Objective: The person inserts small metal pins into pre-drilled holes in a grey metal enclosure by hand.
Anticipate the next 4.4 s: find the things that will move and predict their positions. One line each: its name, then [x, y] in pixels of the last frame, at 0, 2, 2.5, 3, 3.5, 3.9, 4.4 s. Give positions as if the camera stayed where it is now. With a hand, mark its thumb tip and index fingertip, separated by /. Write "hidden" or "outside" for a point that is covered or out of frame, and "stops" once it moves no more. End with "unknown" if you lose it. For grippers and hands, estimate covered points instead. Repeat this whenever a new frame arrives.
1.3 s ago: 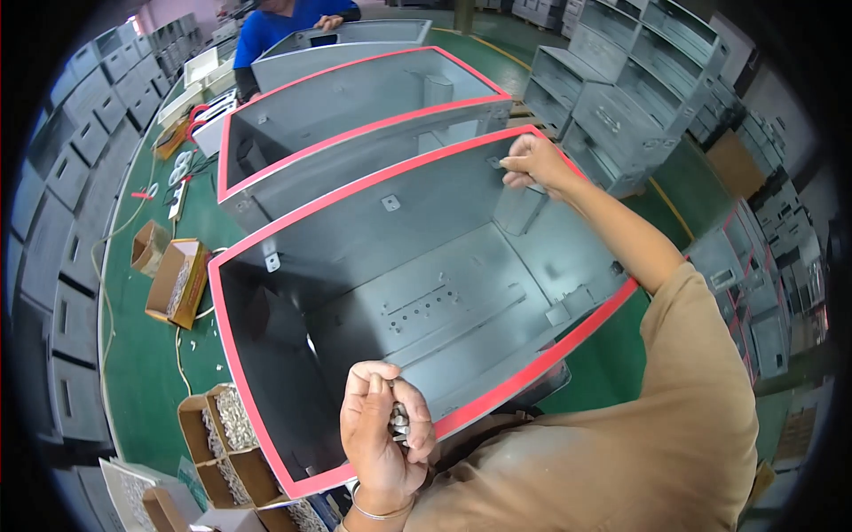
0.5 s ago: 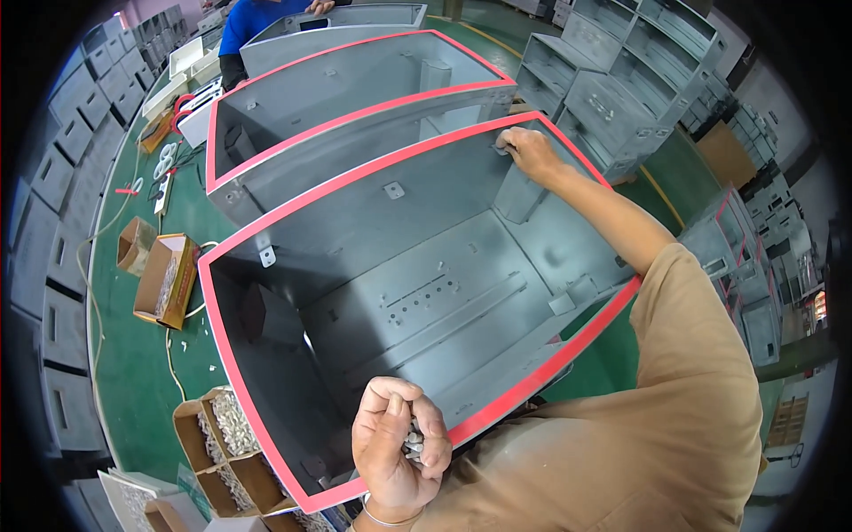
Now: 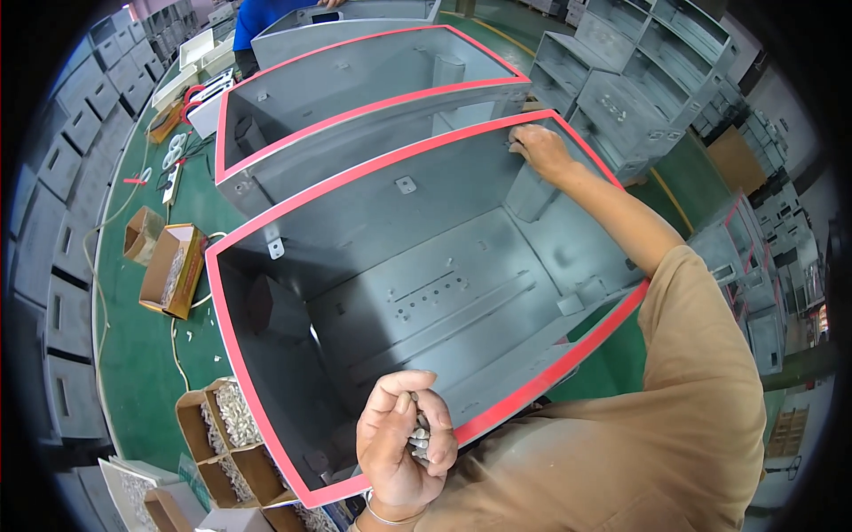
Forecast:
handful of small grey pins: [419, 436] [388, 431] [364, 437] [327, 463] [277, 496] hidden hidden
small grey pin: hidden hidden [315, 406] [288, 260] [280, 242] hidden hidden
left hand: [396, 396]/[419, 379] [366, 398]/[376, 369] [300, 408]/[337, 354] [278, 430]/[297, 405] [247, 469]/[240, 448] [224, 473]/[236, 465] [214, 489]/[255, 475]
right hand: [511, 148]/[516, 142] [416, 184]/[419, 179] [366, 311]/[379, 301] [297, 257]/[292, 253] [288, 236]/[283, 237] [283, 242]/[288, 232] [262, 469]/[250, 461]

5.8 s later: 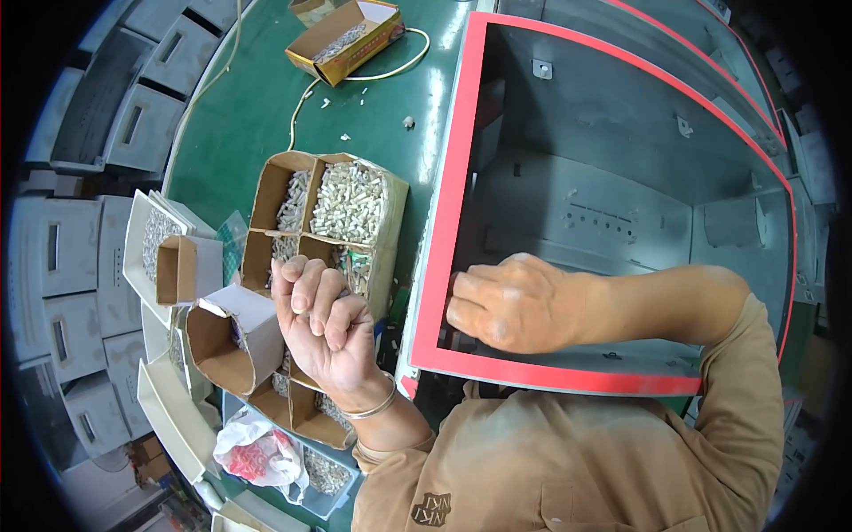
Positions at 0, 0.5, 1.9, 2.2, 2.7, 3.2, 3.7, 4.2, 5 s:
handful of small grey pins: hidden hidden [418, 310] [527, 292] [549, 319] hidden hidden hidden hidden
small grey pin: hidden hidden hidden hidden hidden [610, 272] [595, 277] [719, 327] hidden
left hand: [271, 269]/[284, 277] [274, 271]/[286, 280] [352, 254]/[382, 202] [482, 218]/[540, 165] [513, 240]/[562, 248] [420, 240]/[440, 262] [403, 288]/[418, 291] [368, 251]/[466, 242] [332, 249]/[419, 266]
right hand: [470, 315]/[474, 310] [474, 310]/[476, 302] [529, 260]/[545, 244] [582, 284]/[573, 268] [696, 253]/[691, 243] [623, 269]/[617, 269] [608, 273]/[603, 275] [727, 321]/[723, 322] [734, 354]/[733, 355]

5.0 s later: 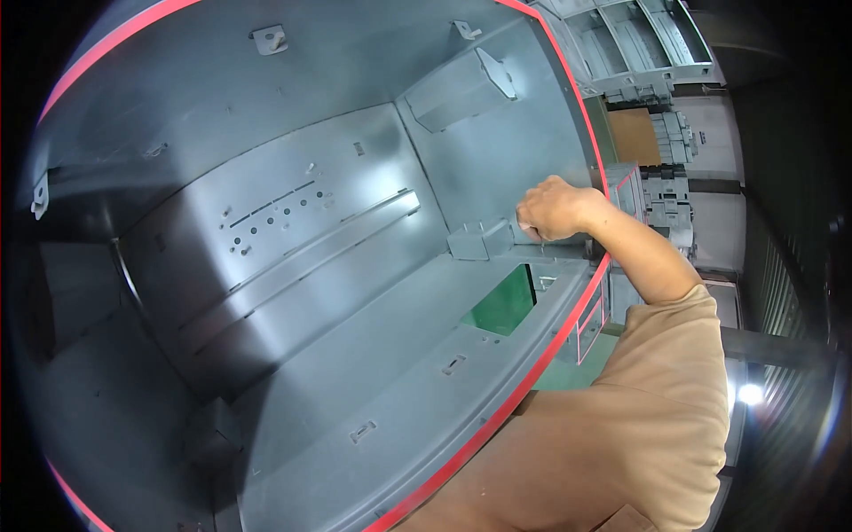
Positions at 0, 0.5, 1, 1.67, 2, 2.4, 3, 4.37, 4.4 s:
right hand: [541, 228]/[540, 229] [541, 229]/[538, 230] [540, 230]/[538, 231] [534, 241]/[533, 230] [533, 246]/[530, 227] [538, 232]/[537, 228] [507, 214]/[508, 203] [578, 217]/[575, 211] [579, 218]/[575, 212]

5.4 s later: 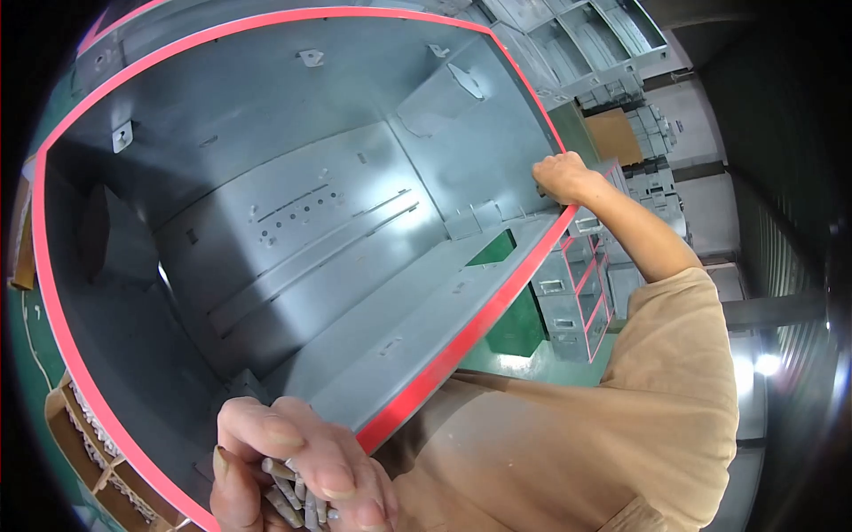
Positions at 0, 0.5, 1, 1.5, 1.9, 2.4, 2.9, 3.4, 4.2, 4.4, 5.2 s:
handful of small grey pins: [296, 496] [291, 498] outside outside outside [156, 513] hidden hidden outside outside hidden
left hand: [204, 483]/[277, 429] [194, 437]/[247, 442] outside outside outside [134, 524]/[108, 500] [98, 509]/[98, 496] [125, 454]/[125, 447] outside outside outside
right hand: [553, 190]/[548, 181] [541, 180]/[538, 170] [376, 253]/[371, 252] [290, 206]/[277, 209] outside [376, 487]/[343, 478] [329, 354]/[322, 358] [326, 365]/[322, 355] [314, 359]/[316, 352] [317, 337]/[314, 336] [291, 429]/[267, 439]

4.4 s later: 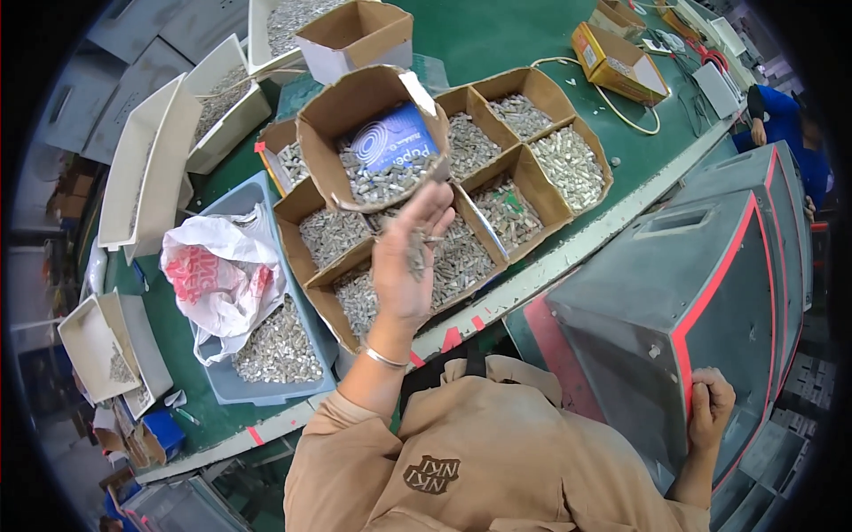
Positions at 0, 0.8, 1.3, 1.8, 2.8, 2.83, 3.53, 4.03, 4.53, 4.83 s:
small grey capped pin: hidden hidden hidden hidden [669, 236] [676, 239] [670, 309] [639, 309] hidden hidden
small grey capped pin: hidden hidden hidden hidden hidden hidden hidden hidden [651, 282] [666, 293]
left hand: [403, 223]/[436, 190] [336, 157]/[344, 142] unknown
right hand: [696, 384]/[692, 382] [681, 376]/[684, 362] [663, 454]/[668, 439] [697, 430]/[693, 432] [686, 257]/[680, 239] [695, 259]/[690, 240] [678, 310]/[674, 306] [646, 310]/[642, 309] [663, 304]/[663, 301] [735, 311]/[738, 297]

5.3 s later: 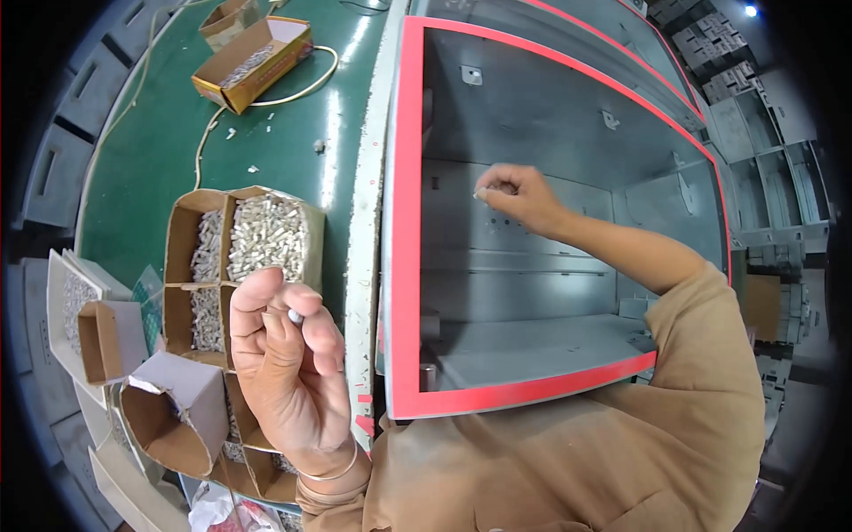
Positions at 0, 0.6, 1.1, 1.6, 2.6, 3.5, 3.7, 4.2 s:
small grey capped pin: [478, 194] [491, 224] hidden hidden [491, 223] [491, 223] [491, 223] hidden
small grey capped pin: [296, 315] [336, 304] [319, 298] [391, 328] [579, 213] [564, 215] [570, 212] hidden
left hand: [272, 324]/[272, 271] [322, 318]/[309, 268] [297, 308]/[302, 266] [357, 340]/[307, 253] [126, 405]/[124, 394] [155, 413]/[164, 419] [142, 423]/[151, 420] [160, 430]/[154, 412]
right hand: [486, 202]/[485, 201] [496, 221]/[496, 223] [493, 222]/[497, 222] [422, 318]/[399, 310] [573, 208]/[574, 209] [566, 217]/[569, 214] [569, 217]/[572, 210] [587, 133]/[591, 140]

